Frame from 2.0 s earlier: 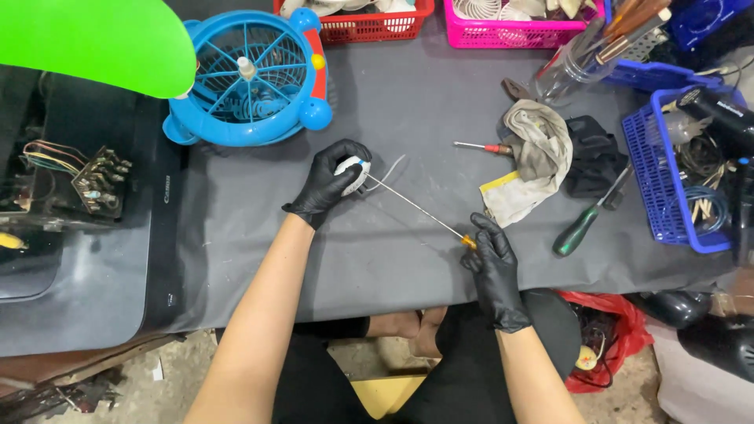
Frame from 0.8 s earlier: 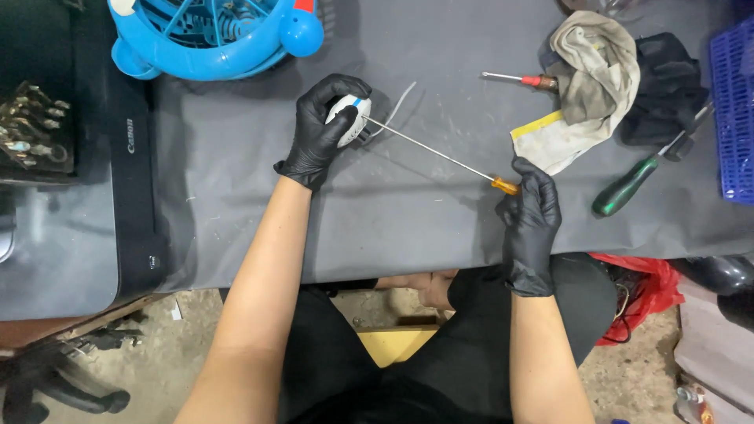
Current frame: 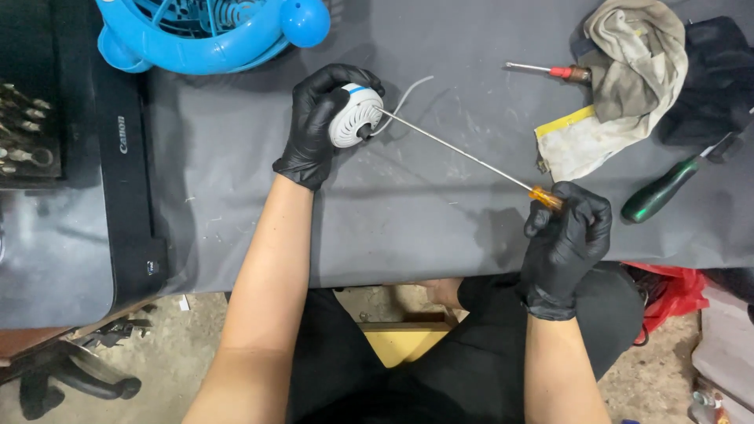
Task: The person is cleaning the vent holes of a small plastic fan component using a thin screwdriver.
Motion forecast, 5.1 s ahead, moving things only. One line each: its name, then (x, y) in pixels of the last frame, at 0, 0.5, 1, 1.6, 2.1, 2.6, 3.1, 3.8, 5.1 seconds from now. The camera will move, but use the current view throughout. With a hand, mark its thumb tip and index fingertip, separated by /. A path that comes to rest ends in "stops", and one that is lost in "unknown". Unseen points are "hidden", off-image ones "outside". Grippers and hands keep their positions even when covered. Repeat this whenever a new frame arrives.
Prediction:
white round fan motor housing: (356, 115) (359, 118) (361, 117) (357, 116) (366, 128) (367, 127) (365, 129) (322, 136) (316, 137)
long orange-handled screwdriver: (483, 164) (480, 169) (478, 184) (466, 190) (470, 205) (413, 238) (413, 231) (430, 188) (437, 172)
left hand: (347, 95)/(366, 85) (353, 96)/(371, 88) (359, 102)/(372, 90) (356, 98)/(369, 93) (363, 103)/(380, 98) (375, 106)/(384, 97) (372, 116)/(383, 106) (309, 112)/(328, 92) (318, 124)/(320, 107)
right hand: (576, 202)/(567, 199) (575, 205)/(561, 205) (568, 226)/(560, 233) (528, 231)/(519, 231) (532, 242)/(504, 230) (437, 280)/(433, 325) (428, 284)/(430, 272) (471, 206)/(457, 200) (492, 181)/(486, 175)

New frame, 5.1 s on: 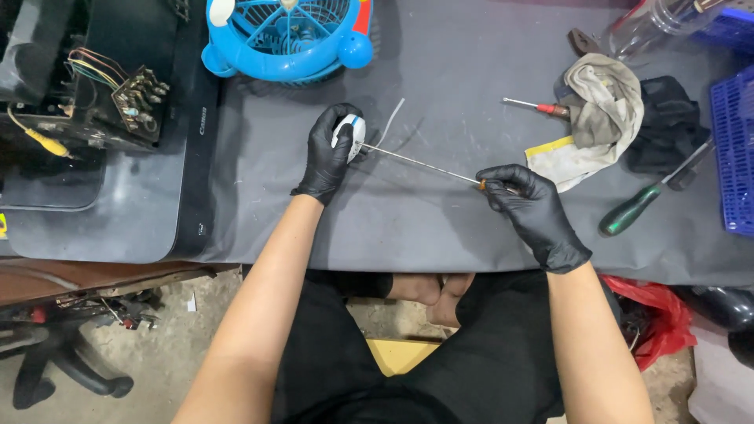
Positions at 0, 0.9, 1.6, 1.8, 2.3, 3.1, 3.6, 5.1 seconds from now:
long orange-handled screwdriver: (443, 172) (445, 164) (444, 170) (446, 161) (443, 169) (443, 162) (450, 154) (461, 142)
left hand: (354, 124)/(357, 113) (345, 121)/(354, 113) (343, 120)/(354, 111) (344, 120)/(355, 113) (345, 121)/(355, 113) (344, 119)/(347, 108) (336, 129)/(357, 114) (369, 158)/(356, 111)
right hand: (486, 181)/(482, 176) (501, 166)/(494, 154) (498, 164)/(483, 156) (501, 165)/(502, 146) (499, 168)/(485, 157) (497, 162)/(490, 151) (508, 155)/(509, 141) (537, 126)/(524, 122)

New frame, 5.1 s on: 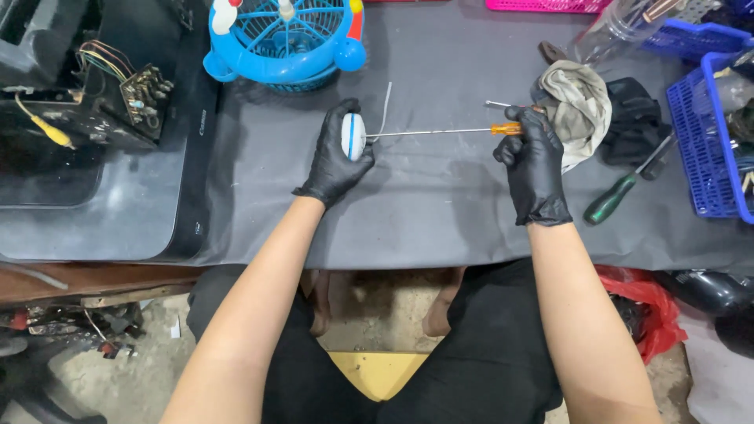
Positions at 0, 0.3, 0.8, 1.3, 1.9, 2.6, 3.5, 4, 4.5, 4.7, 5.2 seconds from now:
white round fan motor housing: (353, 137) (342, 130) (335, 136) (331, 132) (333, 136) (325, 130) (316, 130) stops
long orange-handled screwdriver: (455, 131) (440, 100) (470, 96) (457, 119) (452, 126) (432, 140) (431, 125) stops
left hand: (367, 149)/(355, 103) (362, 137)/(343, 103) (343, 137)/(352, 108) (335, 130)/(352, 112) (344, 146)/(354, 115) (337, 137)/(338, 111) (326, 132)/(330, 113) (305, 113)/(325, 111) stops
right hand: (524, 111)/(512, 108) (514, 55)/(496, 70) (573, 69)/(544, 81) (558, 85)/(543, 100) (554, 91)/(531, 117) (476, 137)/(488, 150) (481, 117)/(486, 106) (493, 114)/(492, 101) (503, 116)/(503, 110) (506, 108)/(501, 105) (500, 106)/(496, 105)

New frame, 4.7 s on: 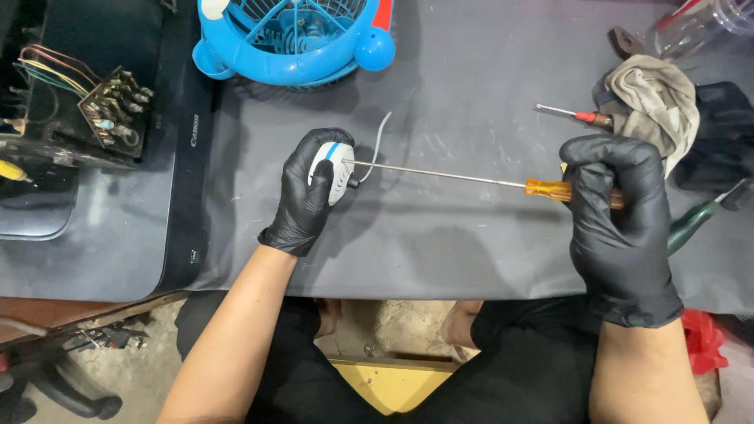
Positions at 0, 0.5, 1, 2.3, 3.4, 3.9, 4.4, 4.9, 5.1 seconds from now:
white round fan motor housing: (335, 171) (330, 169) (327, 169) (328, 165) (357, 189) (356, 185) (346, 176) stops
long orange-handled screwdriver: (485, 180) (481, 175) (480, 177) (484, 171) (510, 188) (489, 251) (467, 226) (463, 228) (465, 219)
left hand: (327, 158)/(348, 144) (322, 156)/(347, 142) (321, 157)/(340, 142) (310, 146)/(334, 135) (345, 159)/(375, 161) (350, 152)/(372, 159) (341, 151)/(359, 151) stops
right hand: (590, 161)/(582, 157) (580, 157)/(574, 153) (577, 162)/(581, 157) (591, 155)/(598, 164) (663, 204)/(619, 190) (553, 317)/(517, 270) (522, 257)/(515, 237) (510, 268)/(496, 230) (523, 248)/(520, 227)

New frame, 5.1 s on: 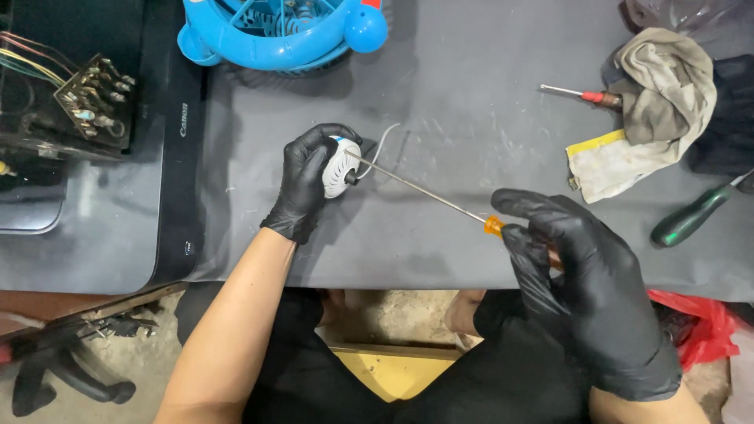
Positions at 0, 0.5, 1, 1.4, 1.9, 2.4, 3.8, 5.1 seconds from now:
white round fan motor housing: (342, 166) (343, 167) (341, 167) (339, 162) (323, 155) (317, 153) (314, 154) (333, 203)
long orange-handled screwdriver: (457, 207) (460, 209) (457, 209) (461, 194) (461, 188) (455, 179) (457, 162) (482, 61)
left hand: (334, 143)/(352, 141) (336, 144)/(354, 141) (335, 147)/(353, 141) (331, 138)/(348, 134) (311, 131)/(325, 126) (305, 136)/(319, 125) (298, 136)/(313, 128) (303, 176)/(362, 168)
right hand: (518, 237)/(515, 216) (515, 239)/(519, 217) (509, 243)/(509, 219) (536, 214)/(535, 192) (545, 204)/(545, 188) (539, 197)/(541, 180) (542, 166)/(547, 153) (525, 116)/(526, 82)

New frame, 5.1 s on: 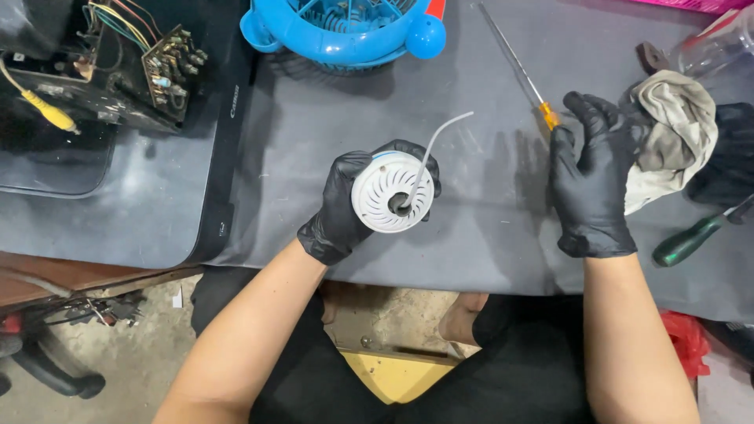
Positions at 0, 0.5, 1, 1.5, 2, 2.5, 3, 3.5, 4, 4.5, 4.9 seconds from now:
white round fan motor housing: (392, 192) (400, 181) (440, 184) (448, 184) (447, 177) (396, 153) (385, 154) (379, 144) (378, 141) (378, 137) (362, 127)
long orange-handled screwdriver: (527, 78) (535, 84) (535, 84) (535, 84) (535, 84) (526, 77) (561, 68) (533, 130) (518, 140) (514, 156) (481, 171)
left hand: (368, 163)/(422, 161) (375, 158)/(408, 139) (459, 221)/(461, 163) (459, 225)/(450, 160) (428, 163)/(438, 133) (355, 120)/(412, 120) (357, 119)/(414, 127) (362, 111)/(405, 125) (361, 107)/(386, 125) (367, 112)/(385, 114) (345, 102)/(366, 96)
right hand: (566, 131)/(570, 101) (470, 180)/(456, 178) (444, 177)/(434, 156) (435, 200)/(456, 138) (427, 202)/(466, 138) (548, 113)/(544, 101) (595, 103)/(585, 100) (624, 128)/(602, 136) (607, 137)/(597, 146) (585, 160)/(581, 168) (528, 211)/(531, 193)

